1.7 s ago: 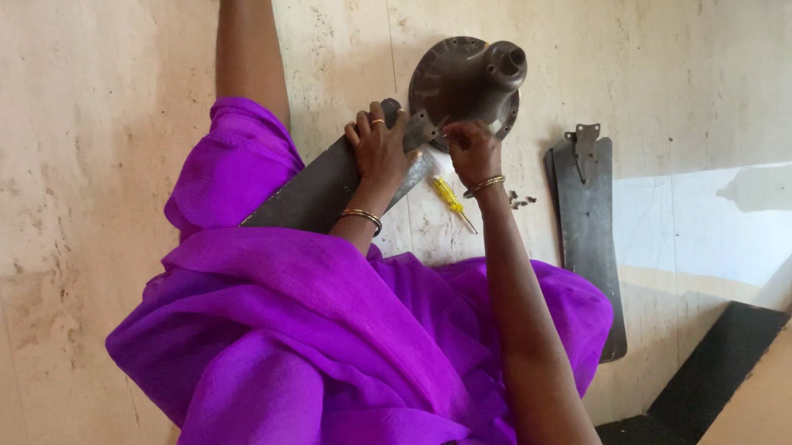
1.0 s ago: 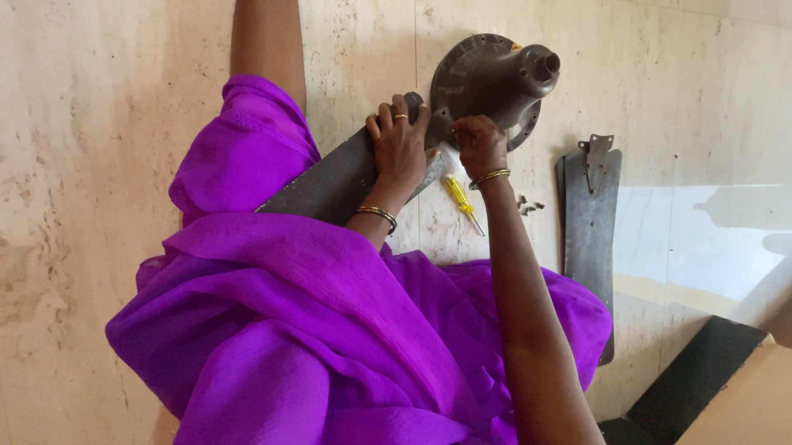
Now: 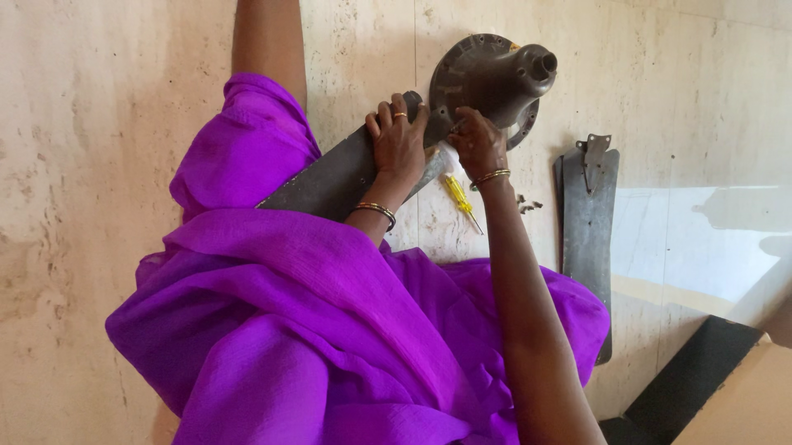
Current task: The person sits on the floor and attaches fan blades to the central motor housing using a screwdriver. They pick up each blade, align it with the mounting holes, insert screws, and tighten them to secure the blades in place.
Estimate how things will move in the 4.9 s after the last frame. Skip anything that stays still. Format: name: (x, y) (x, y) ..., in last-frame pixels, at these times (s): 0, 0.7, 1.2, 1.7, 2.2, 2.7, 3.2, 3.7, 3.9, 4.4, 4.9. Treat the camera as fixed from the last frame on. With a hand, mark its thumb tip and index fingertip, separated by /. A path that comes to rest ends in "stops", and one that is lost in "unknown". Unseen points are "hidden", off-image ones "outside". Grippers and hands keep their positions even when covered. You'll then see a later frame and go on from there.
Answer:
right hand: (453, 135)/(458, 120) (455, 132)/(458, 119) (450, 135)/(459, 115) (453, 132)/(459, 117) (471, 145)/(458, 130) (470, 146)/(456, 134) (466, 139)/(459, 123) (468, 141)/(462, 129) (458, 127)/(455, 123) stops

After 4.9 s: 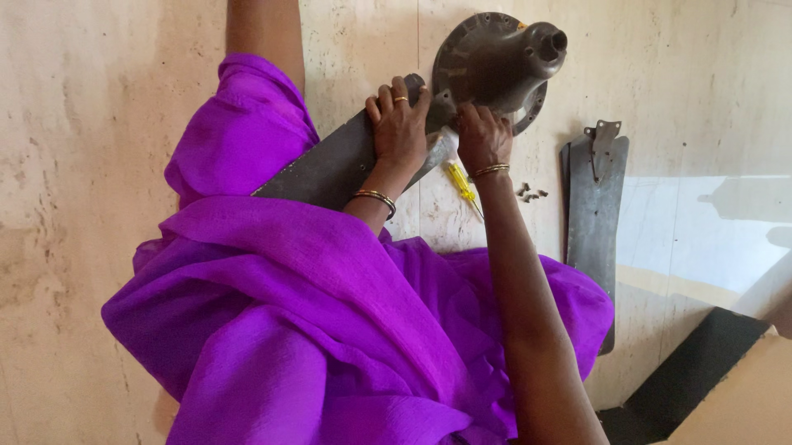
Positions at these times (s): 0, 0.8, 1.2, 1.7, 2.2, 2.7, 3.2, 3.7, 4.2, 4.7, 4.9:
small metal screw: hidden hidden hidden hidden (460, 114) (444, 105) (444, 105) (447, 108) hidden hidden hidden
right hand: (463, 115)/(465, 110) (542, 194)/(543, 191) (519, 199)/(519, 197) (525, 191)/(520, 186) (469, 112)/(462, 109) (455, 101)/(446, 100) (447, 102)/(447, 102) (456, 106)/(454, 98) (456, 113)/(456, 95) (447, 107)/(460, 95) (456, 109)/(458, 93)

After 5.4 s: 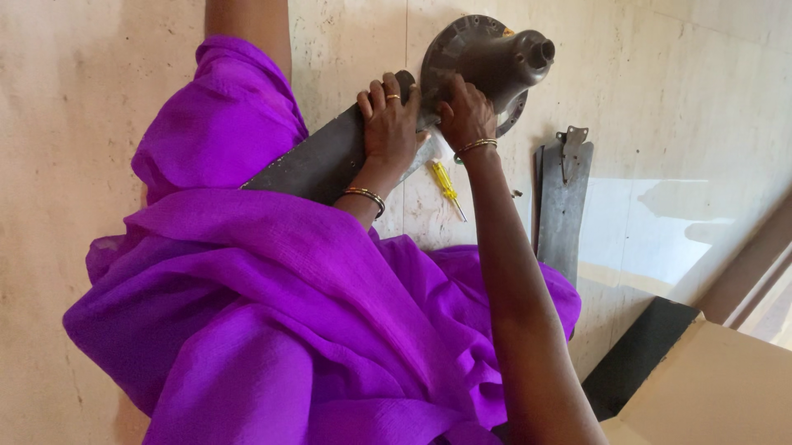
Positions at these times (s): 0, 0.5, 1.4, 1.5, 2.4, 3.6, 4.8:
yellow-handled screwdriver: (447, 188) (447, 188) (436, 175) (432, 174) (512, 178) (492, 122) (480, 125)
dark fan blade: (328, 153) (328, 155) (310, 146) (308, 143) (300, 128) (298, 125) (286, 122)
left hand: (423, 135)/(413, 86) (424, 136)/(415, 86) (421, 141)/(415, 90) (422, 139)/(417, 90) (415, 129)/(408, 77) (410, 128)/(402, 74) (403, 126)/(395, 71)
right hand: (442, 104)/(447, 86) (431, 98)/(446, 100) (440, 191)/(441, 179) (432, 189)/(437, 181) (496, 172)/(520, 168) (479, 125)/(498, 114) (469, 131)/(481, 115)

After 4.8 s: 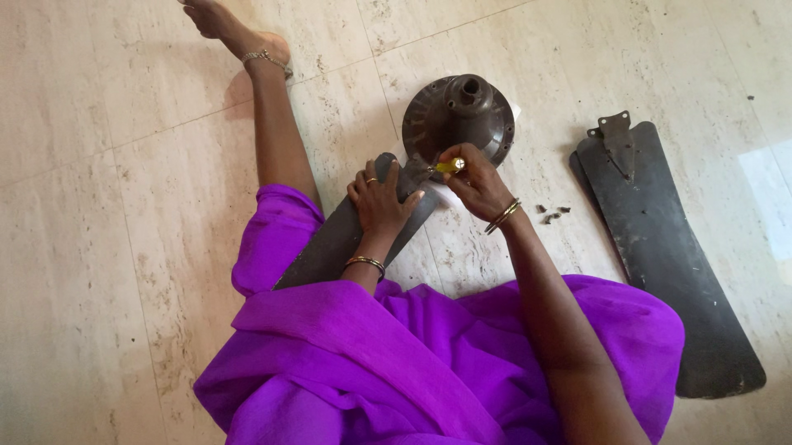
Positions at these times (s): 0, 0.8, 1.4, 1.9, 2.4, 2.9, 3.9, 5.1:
yellow-handled screwdriver: (447, 167) (444, 166) (446, 167) (451, 160) (442, 162) (475, 149) (478, 151) (474, 144)
dark fan blade: (337, 236) (340, 236) (341, 233) (347, 234) (366, 237) (392, 230) (407, 225) (404, 216)
left hand: (420, 194)/(393, 163) (423, 194)/(396, 163) (425, 193)/(398, 161) (432, 194)/(399, 158) (440, 190)/(405, 157) (456, 188)/(418, 153) (465, 182)/(428, 151) (461, 171)/(426, 141)
right hand: (445, 175)/(447, 159) (445, 166)/(447, 161) (437, 169)/(451, 158) (445, 159)/(461, 152) (461, 166)/(448, 164) (475, 148)/(491, 136) (489, 152)/(482, 133) (484, 146)/(481, 132)

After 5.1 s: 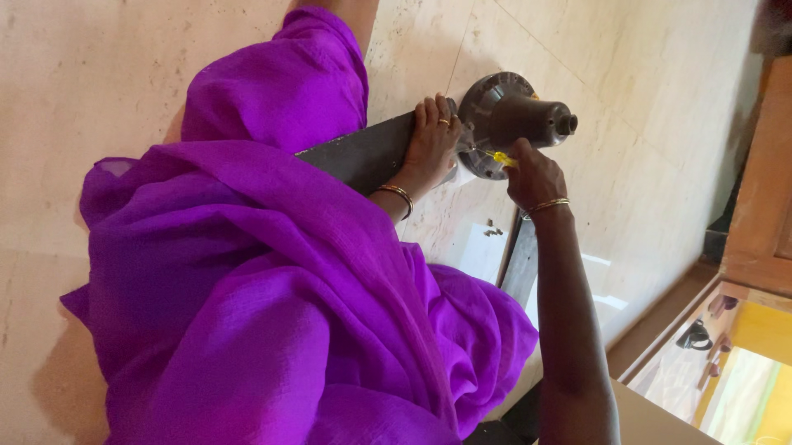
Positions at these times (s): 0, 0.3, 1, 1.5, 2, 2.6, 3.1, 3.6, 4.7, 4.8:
dark fan blade: (369, 150) (362, 150) (366, 151) (364, 150) (364, 149) (363, 148) (362, 147) (360, 147) (353, 146) (352, 145)
right hand: (505, 165)/(514, 155) (499, 161)/(514, 159) (502, 158)/(514, 154) (504, 157)/(507, 148) (504, 155)/(505, 148) (502, 152)/(506, 147) (507, 135)/(516, 129) (511, 158)/(512, 149) (497, 155)/(514, 167) (497, 151)/(512, 169)

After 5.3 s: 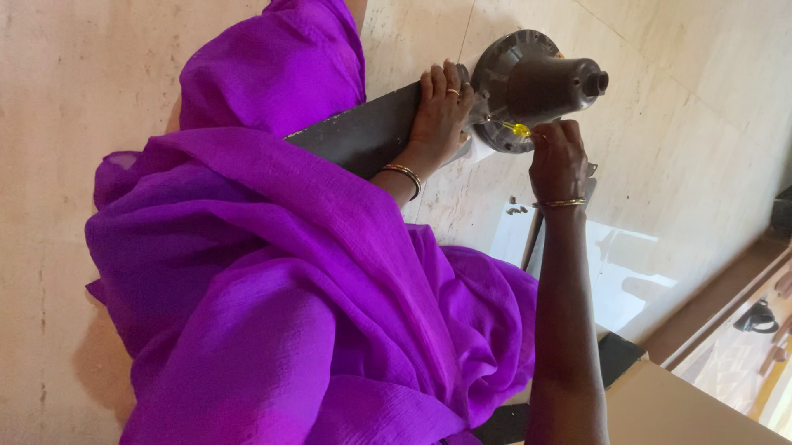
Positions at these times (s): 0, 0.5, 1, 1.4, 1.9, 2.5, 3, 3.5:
yellow-handled screwdriver: (520, 130) (516, 127) (518, 131) (520, 120) (515, 126) (521, 131) (528, 111) (519, 108)
right hand: (537, 137)/(535, 133) (529, 125)/(541, 137) (532, 146)/(540, 132) (534, 108)/(550, 121) (523, 135)/(525, 123) (532, 129)/(539, 126) (537, 116)/(539, 105) (527, 114)/(530, 105)

